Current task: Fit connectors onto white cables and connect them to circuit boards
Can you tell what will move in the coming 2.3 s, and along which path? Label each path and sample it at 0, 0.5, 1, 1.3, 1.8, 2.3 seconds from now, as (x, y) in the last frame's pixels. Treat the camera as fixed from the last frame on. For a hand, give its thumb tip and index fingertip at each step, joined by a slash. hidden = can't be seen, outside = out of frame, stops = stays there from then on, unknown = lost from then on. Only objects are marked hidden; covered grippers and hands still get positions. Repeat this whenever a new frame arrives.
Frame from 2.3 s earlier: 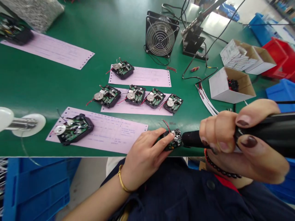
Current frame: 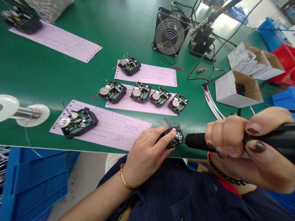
black electric screwdriver: (247, 141) (244, 144) (249, 148) (246, 144) (251, 146) (282, 134)
right hand: (251, 145)/(264, 139) (250, 150)/(264, 143) (257, 151)/(270, 144) (250, 151)/(266, 145) (255, 150)/(267, 143) (245, 126)/(258, 123)

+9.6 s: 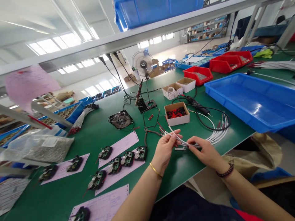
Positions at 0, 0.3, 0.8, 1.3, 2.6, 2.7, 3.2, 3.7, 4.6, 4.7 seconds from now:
bunch of white cables: (203, 142) (203, 140) (198, 139) (194, 138) stops
left hand: (177, 133)/(180, 132) (180, 136)/(181, 135) (171, 166)/(176, 164) (166, 171)/(172, 170) (170, 175)/(176, 174) stops
right hand: (188, 145)/(187, 147) (188, 144)/(183, 144) (179, 142)/(180, 141) (181, 136)/(182, 139) (177, 134)/(179, 135) (177, 134)/(179, 134) (177, 137)/(179, 138) (178, 137)/(178, 138) (176, 139)/(177, 141) (174, 136)/(176, 138)

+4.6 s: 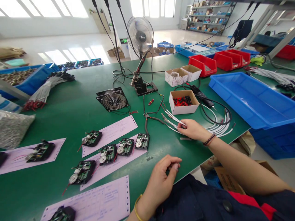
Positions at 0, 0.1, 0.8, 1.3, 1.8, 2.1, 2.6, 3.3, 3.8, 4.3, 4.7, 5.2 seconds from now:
bunch of white cables: (201, 130) (201, 128) (201, 128) (200, 130) (204, 130) (209, 130) (205, 131) (211, 134) (225, 155) (222, 161) (217, 166) (217, 170)
single white cable: hidden hidden hidden hidden hidden hidden hidden (215, 137) (224, 158) (222, 162) (218, 169) (219, 171)
small black connector: hidden hidden hidden hidden hidden hidden hidden (179, 120) (171, 154) (177, 160) (184, 169) (188, 169)
left hand: (177, 164)/(182, 164) (177, 165)/(182, 164) (177, 164)/(182, 163) (176, 165)/(182, 164) (175, 161)/(179, 161) (176, 140)/(181, 140) (192, 98)/(188, 92) (179, 119)/(184, 120) (174, 156)/(168, 153) (176, 161)/(179, 161) (183, 169)/(185, 169) (187, 168)/(188, 169)
right hand: (178, 129)/(179, 130) (177, 125)/(178, 127) (182, 122)/(183, 124) (180, 128)/(180, 127) (194, 122)/(188, 127) (202, 124)/(193, 124) (197, 127)/(191, 128) (202, 132)/(196, 131) (208, 159)/(203, 159) (204, 162)/(199, 165) (198, 165)/(201, 171) (199, 170)/(200, 175)

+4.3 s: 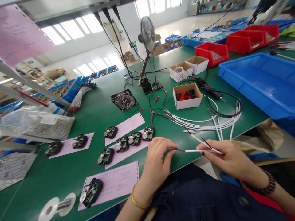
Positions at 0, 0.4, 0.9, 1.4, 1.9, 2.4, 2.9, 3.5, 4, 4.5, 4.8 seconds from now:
bunch of white cables: (220, 150) (216, 155) (215, 159) (215, 157) (215, 159) (215, 161) (216, 158) (218, 159) (219, 152) (229, 140) (208, 141)
single white cable: (219, 152) (215, 159) (216, 160) (215, 160) (215, 161) (215, 162) (216, 160) (218, 161) (214, 154) (228, 143) (192, 149)
small black connector: (175, 149) (182, 157) (185, 157) (184, 156) (185, 157) hidden hidden (187, 155) (174, 146) hidden hidden
left hand: (174, 150)/(177, 150) (181, 157)/(183, 157) (185, 156)/(186, 157) (187, 158)/(186, 159) (190, 156)/(187, 163) (192, 157)/(189, 168) (190, 154)/(189, 160) (191, 157)/(190, 156) (174, 146)/(176, 147) (147, 142)/(148, 142) (165, 141)/(165, 141)
right hand: (201, 152)/(198, 155) (196, 154)/(200, 160) (196, 158)/(198, 163) (195, 157)/(197, 162) (197, 159)/(195, 161) (199, 159)/(197, 162) (194, 154)/(197, 163) (197, 158)/(198, 164) (201, 148)/(194, 151) (213, 135)/(205, 142) (186, 136)/(179, 139)

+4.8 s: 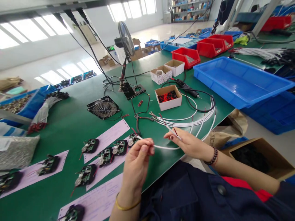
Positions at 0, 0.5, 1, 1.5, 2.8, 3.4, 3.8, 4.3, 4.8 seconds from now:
bunch of white cables: (189, 138) (190, 125) (168, 138) stops
single white cable: (177, 148) (140, 210) (124, 150) (186, 119) (203, 127) (202, 130) (199, 122) (189, 129) (184, 130)
small black connector: hidden hidden (68, 161) (135, 162) (143, 165) (144, 165) (152, 168) (155, 168) (157, 164)
left hand: (150, 145)/(151, 145) (73, 216)/(84, 215) (64, 164)/(75, 155) (138, 162)/(137, 156) (144, 168)/(141, 165) (145, 169)/(142, 166) (151, 171)/(151, 170) (155, 171)/(152, 167) (156, 166)/(159, 164)
right hand: (170, 136)/(166, 140) (156, 140)/(154, 128) (161, 169)/(158, 177) (183, 126)/(179, 127) (194, 134)/(189, 136) (195, 137)/(188, 140) (188, 130)/(183, 131) (181, 139)/(172, 141) (174, 145)/(168, 145)

